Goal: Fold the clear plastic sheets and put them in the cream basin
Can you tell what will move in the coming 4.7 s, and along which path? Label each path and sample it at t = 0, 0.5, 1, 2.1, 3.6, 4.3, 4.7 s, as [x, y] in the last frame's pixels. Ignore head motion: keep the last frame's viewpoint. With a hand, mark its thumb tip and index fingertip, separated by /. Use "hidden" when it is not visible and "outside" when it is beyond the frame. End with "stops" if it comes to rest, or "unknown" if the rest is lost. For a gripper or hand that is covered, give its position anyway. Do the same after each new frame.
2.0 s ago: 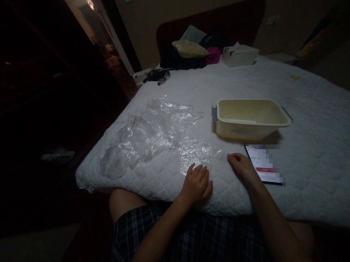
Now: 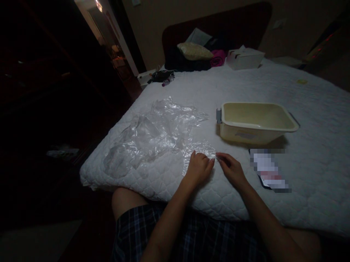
clear plastic sheet: [199, 153] [198, 161] [201, 161] stops
left hand: [214, 161]/[211, 164] [181, 153]/[183, 159] [186, 152]/[186, 155] [189, 149]/[188, 149] [189, 150]/[188, 148] [188, 153]/[189, 152] [188, 151]/[187, 153]
right hand: [220, 160]/[216, 155] [222, 157]/[222, 154] [221, 153]/[221, 154] [216, 148]/[216, 148] [223, 147]/[221, 146] [216, 151]/[216, 153] [224, 153]/[223, 161]

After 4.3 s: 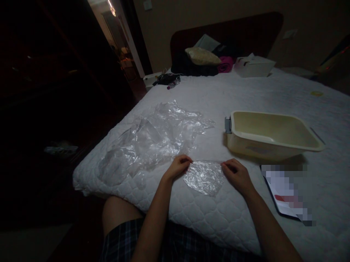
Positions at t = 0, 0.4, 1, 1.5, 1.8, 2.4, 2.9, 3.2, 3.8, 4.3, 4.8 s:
right hand: [224, 165]/[223, 166] [233, 168]/[231, 176] [226, 168]/[227, 170] [223, 165]/[225, 174] [222, 168]/[225, 173] [223, 168]/[224, 168] [223, 168]/[224, 168] [223, 168]/[224, 167] [224, 173]/[224, 169] [234, 172]/[230, 165] [231, 180]/[229, 166]

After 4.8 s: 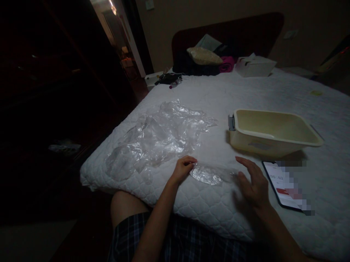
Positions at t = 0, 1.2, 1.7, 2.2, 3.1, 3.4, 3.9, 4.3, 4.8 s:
left hand: [194, 165]/[197, 162] [193, 175]/[196, 164] [199, 184]/[203, 180] [197, 191]/[203, 182] [195, 192]/[202, 183] [191, 191]/[199, 181] [190, 191]/[197, 183] [205, 180]/[210, 177] [205, 180]/[211, 175]
right hand: [236, 173]/[234, 160] [213, 184]/[207, 178] [220, 175]/[217, 170] [227, 164]/[214, 166] [208, 193]/[205, 176] [214, 190]/[210, 175] [221, 179]/[216, 175] [224, 178]/[218, 172] [220, 182]/[214, 177]

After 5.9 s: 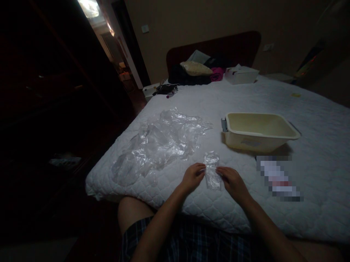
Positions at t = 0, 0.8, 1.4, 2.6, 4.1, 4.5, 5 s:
clear plastic sheet: [212, 170] [212, 171] [211, 164] [210, 163] [211, 166] [218, 165] [220, 168]
left hand: [205, 173]/[207, 168] [206, 171]/[208, 170] [207, 166]/[207, 170] [205, 168]/[207, 172] [206, 173]/[209, 170] [212, 161]/[210, 162] [216, 165]/[214, 166]
right hand: [223, 176]/[216, 171] [222, 175]/[217, 170] [217, 167]/[216, 171] [210, 175]/[205, 164] [219, 171]/[215, 165] [233, 157]/[225, 156] [225, 160]/[224, 158]

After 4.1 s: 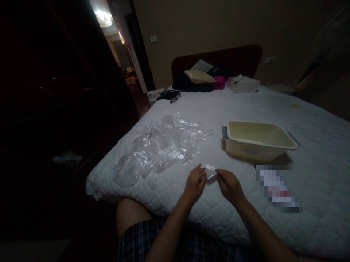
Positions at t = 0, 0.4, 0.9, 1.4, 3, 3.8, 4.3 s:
clear plastic sheet: [210, 172] [217, 171] [220, 175] [221, 172] [234, 140] hidden hidden
left hand: [205, 179]/[208, 175] [211, 166]/[210, 168] [216, 171]/[214, 172] [214, 169]/[213, 172] unknown
right hand: [219, 177]/[215, 171] [233, 164]/[225, 163] [225, 167]/[223, 165] [227, 163]/[227, 164] [234, 139]/[233, 138] [223, 137]/[219, 134] [204, 167]/[203, 160]

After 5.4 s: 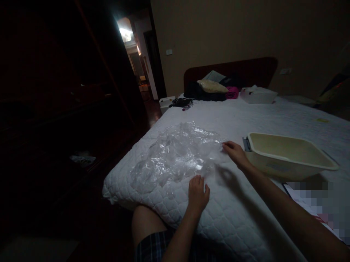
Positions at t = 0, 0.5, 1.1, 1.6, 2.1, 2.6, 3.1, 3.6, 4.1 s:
clear plastic sheet: [209, 155] [236, 196] [227, 194] [226, 194] [230, 193] [256, 201] [246, 203] [241, 202] [238, 198]
left hand: [205, 185]/[204, 178] [205, 186]/[203, 176] [214, 192]/[212, 193] [213, 192]/[212, 193] [228, 216]/[220, 190] [242, 194]/[237, 195] [232, 179]/[227, 180] [223, 178]/[220, 182] [219, 187]/[216, 183]
right hand: [223, 145]/[221, 146] [240, 182]/[240, 186] [242, 185]/[238, 183] [240, 218]/[234, 205] [246, 213]/[238, 204] [276, 185]/[267, 178] [258, 165]/[255, 167] [246, 175]/[247, 178] [249, 175]/[247, 170]

